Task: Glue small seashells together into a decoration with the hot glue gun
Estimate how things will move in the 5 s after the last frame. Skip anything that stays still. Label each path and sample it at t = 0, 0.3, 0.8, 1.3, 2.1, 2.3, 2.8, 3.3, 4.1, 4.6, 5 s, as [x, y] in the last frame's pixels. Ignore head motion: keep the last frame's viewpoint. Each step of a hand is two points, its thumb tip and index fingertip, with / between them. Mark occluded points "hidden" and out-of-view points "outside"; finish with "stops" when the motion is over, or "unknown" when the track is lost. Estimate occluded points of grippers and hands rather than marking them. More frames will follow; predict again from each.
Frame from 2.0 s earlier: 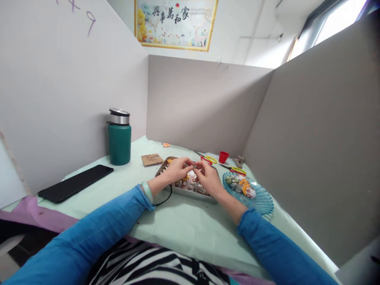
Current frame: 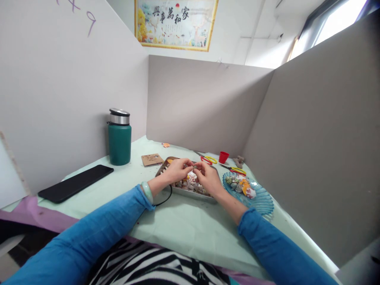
right hand: [195, 170]/[194, 168] [195, 170]/[194, 168] [195, 170]/[194, 168] [195, 170]/[194, 168] [195, 169]/[194, 167] [195, 169]/[194, 167] [195, 169]/[194, 166] [195, 168]/[194, 166] [200, 163]/[196, 164] stops

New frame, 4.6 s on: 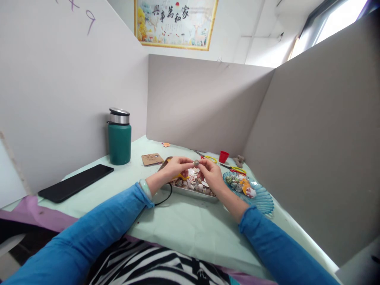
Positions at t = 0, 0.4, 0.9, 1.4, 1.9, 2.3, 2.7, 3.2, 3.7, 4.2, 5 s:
small grey glued seashell cluster: [197, 163] [197, 162] [197, 163] [195, 164] [195, 165] [195, 163] [195, 163] [195, 163] [195, 164] [204, 159] [238, 177]
right hand: [198, 163]/[197, 165] [199, 163]/[199, 165] [199, 164]/[199, 167] [198, 165]/[198, 167] [198, 165]/[198, 167] [197, 165]/[199, 166] [198, 165]/[199, 167] [198, 166]/[198, 166] [198, 166]/[198, 167] [208, 161]/[207, 162] [241, 177]/[240, 177]

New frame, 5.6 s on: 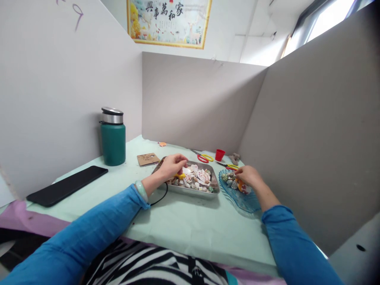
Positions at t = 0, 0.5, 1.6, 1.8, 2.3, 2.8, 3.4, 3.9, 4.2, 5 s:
left hand: [187, 162]/[187, 162] [188, 163]/[187, 164] [189, 160]/[185, 167] [184, 154]/[181, 165] [183, 160]/[182, 160] [185, 161]/[184, 162] [191, 169]/[190, 167] stops
right hand: [239, 177]/[235, 175] [235, 176]/[231, 173] [233, 169]/[233, 171] [232, 164]/[231, 167] [199, 175]/[197, 177] [197, 178]/[196, 177] [190, 168]/[190, 169] [200, 174]/[199, 174] [196, 179]/[198, 180] [196, 179]/[197, 179]

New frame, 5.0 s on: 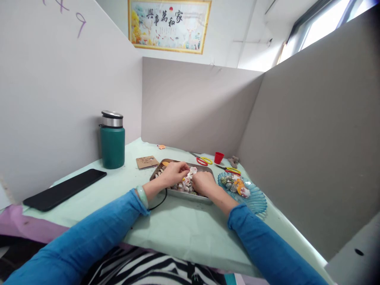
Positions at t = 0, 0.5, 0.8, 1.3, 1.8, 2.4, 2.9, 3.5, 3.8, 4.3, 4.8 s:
small white seashell: hidden hidden [194, 178] [187, 172] [189, 171] [191, 169] [193, 169] [191, 170] stops

